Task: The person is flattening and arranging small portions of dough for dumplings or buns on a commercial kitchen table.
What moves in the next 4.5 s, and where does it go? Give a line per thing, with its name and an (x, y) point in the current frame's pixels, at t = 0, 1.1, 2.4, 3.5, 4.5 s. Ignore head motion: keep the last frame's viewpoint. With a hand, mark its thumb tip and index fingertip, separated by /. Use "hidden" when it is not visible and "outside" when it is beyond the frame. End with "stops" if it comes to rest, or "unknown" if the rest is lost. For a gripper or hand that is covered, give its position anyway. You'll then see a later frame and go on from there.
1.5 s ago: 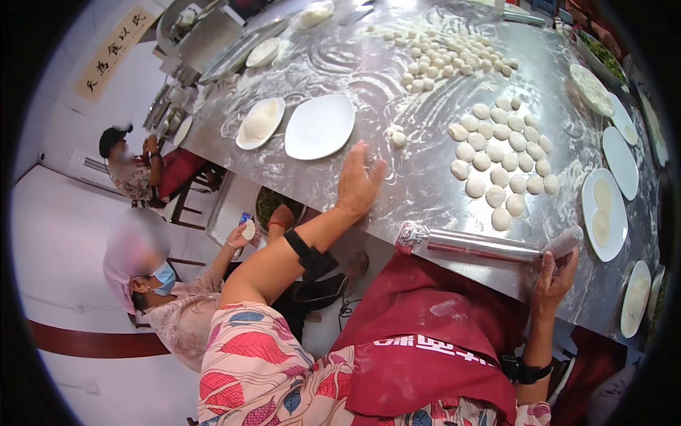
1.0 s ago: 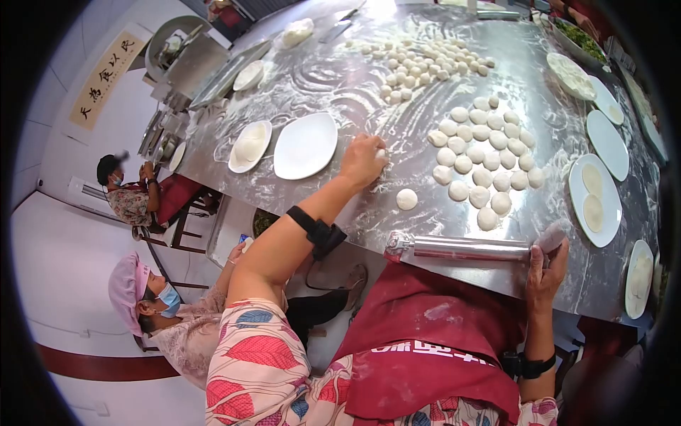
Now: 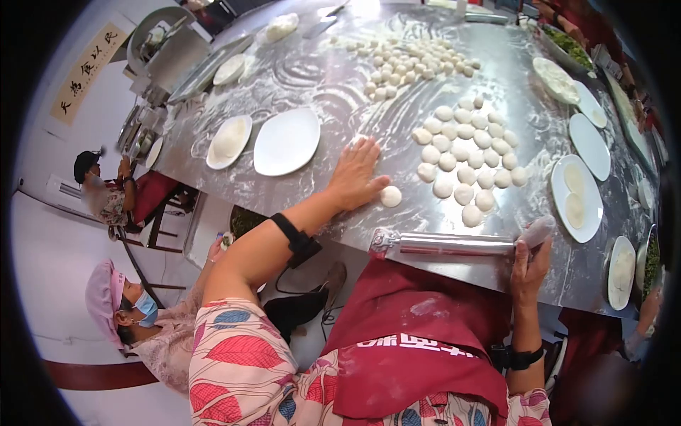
small dough piece: hidden hidden (385, 157) (370, 184) hidden
left hand: (388, 180)/(374, 144) (478, 102)/(487, 90) (375, 107)/(371, 89) (367, 193)/(370, 176) (376, 209)/(354, 169)

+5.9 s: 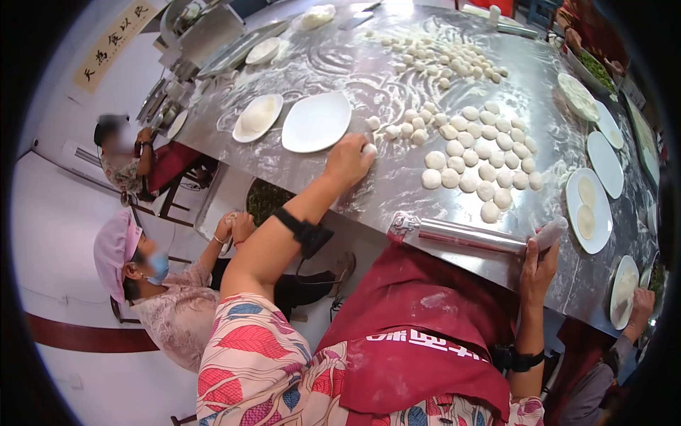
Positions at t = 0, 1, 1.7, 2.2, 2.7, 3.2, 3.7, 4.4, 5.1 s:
small dough piece: (369, 150) (418, 193) stops
small dough piece: (372, 124) (372, 124) (375, 125) (362, 190) (381, 184) (405, 176) stops
small dough piece: hidden hidden (392, 132) (392, 132) (392, 132) (392, 132) (393, 133) (357, 188) (404, 177)
left hand: (374, 153)/(365, 146) (369, 169)/(361, 158) (376, 129)/(373, 114) (365, 181)/(367, 182) (406, 183)/(380, 142) (358, 168)/(345, 180) (392, 139)/(390, 126) (353, 201)/(354, 179) (368, 160)/(353, 158)

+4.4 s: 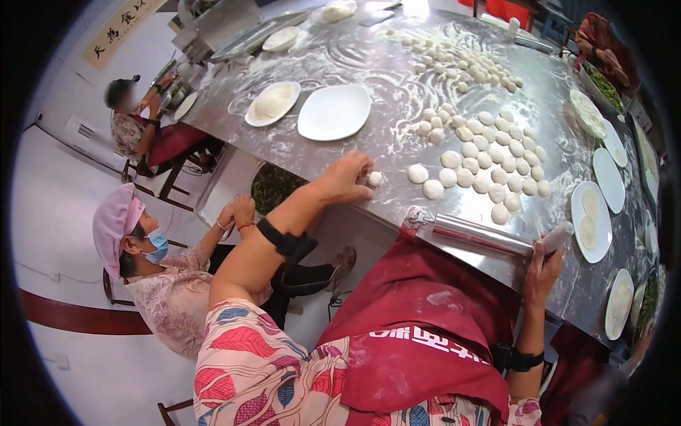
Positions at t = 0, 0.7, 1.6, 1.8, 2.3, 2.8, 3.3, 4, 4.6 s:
small dough piece: (375, 179) (429, 171) stops
small dough piece: hidden hidden (395, 171) (387, 180) (400, 178) (414, 176) stops
small dough piece: hidden hidden hidden hidden hidden (419, 126) (411, 133) (414, 144) (417, 154)
left hand: (369, 192)/(371, 170) (389, 152)/(372, 149) (397, 179)/(398, 164) (400, 191)/(397, 159) (423, 190)/(405, 142) (420, 139)/(413, 119) (410, 137)/(414, 125) (418, 199)/(409, 148) (418, 164)/(404, 140)

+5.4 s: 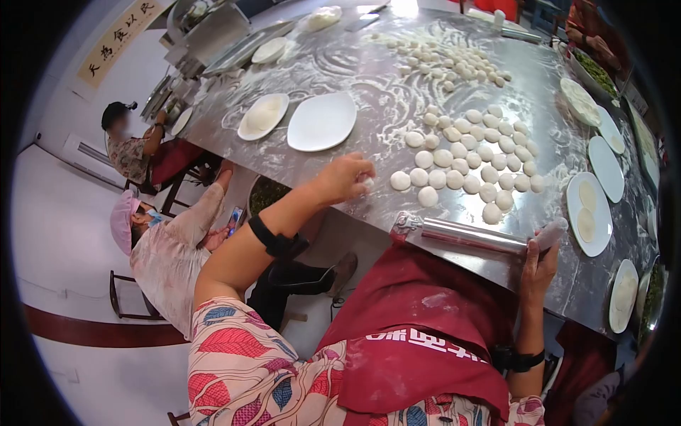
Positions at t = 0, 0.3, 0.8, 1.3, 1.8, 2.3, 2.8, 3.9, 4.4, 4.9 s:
small dough piece: hidden hidden (430, 141) (431, 131) (378, 164) (353, 186) (383, 185) hidden hidden hidden
small dough piece: hidden hidden hidden hidden hidden hidden hidden hidden (378, 175) (367, 188)
small dough piece: hidden hidden hidden hidden hidden hidden hidden (435, 124) (390, 166) (392, 165)
left hand: (365, 189)/(370, 175) (384, 187)/(377, 153) (399, 178)/(375, 148) (436, 138)/(424, 126) (378, 163)/(381, 152) (364, 193)/(361, 168) (390, 191)/(376, 143) (436, 128)/(429, 116) (377, 176)/(381, 165) (369, 199)/(369, 175)

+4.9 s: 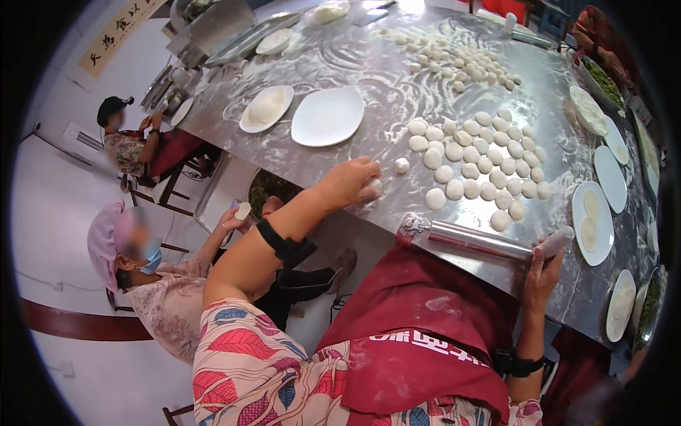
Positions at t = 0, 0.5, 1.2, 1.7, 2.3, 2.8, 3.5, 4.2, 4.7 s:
small dough piece: (373, 187) (373, 186) (373, 185) (373, 184) (373, 184) (425, 141) (425, 141) (425, 141) hidden
small dough piece: hidden hidden hidden hidden hidden (442, 116) (404, 161) (417, 173) (426, 184)
left hand: (376, 199)/(377, 174) (414, 189)/(387, 138) (397, 161)/(393, 152) (437, 170)/(416, 123) (374, 202)/(360, 161) (441, 137)/(435, 110) (403, 167)/(406, 153) (430, 178)/(415, 136) (430, 144)/(411, 154)

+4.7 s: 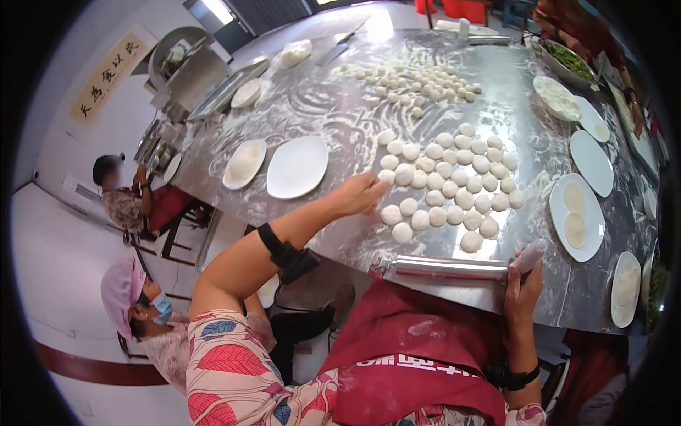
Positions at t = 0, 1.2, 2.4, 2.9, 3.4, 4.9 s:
metal rolling pin: (452, 268) (454, 264) (452, 269) (462, 275) (467, 269) (459, 275)
metal spoon: hidden hidden hidden hidden (573, 117) (447, 247)
left hand: (387, 182)/(373, 194) (365, 234)/(366, 210) (387, 209)/(380, 199) (435, 290)/(442, 263) (440, 281)/(444, 251) (432, 284)/(438, 264)
right hand: (514, 265)/(524, 253) (516, 263)/(523, 251) (510, 269)/(526, 255) (518, 286)/(532, 273) (583, 131)/(582, 119) (461, 237)/(447, 230)

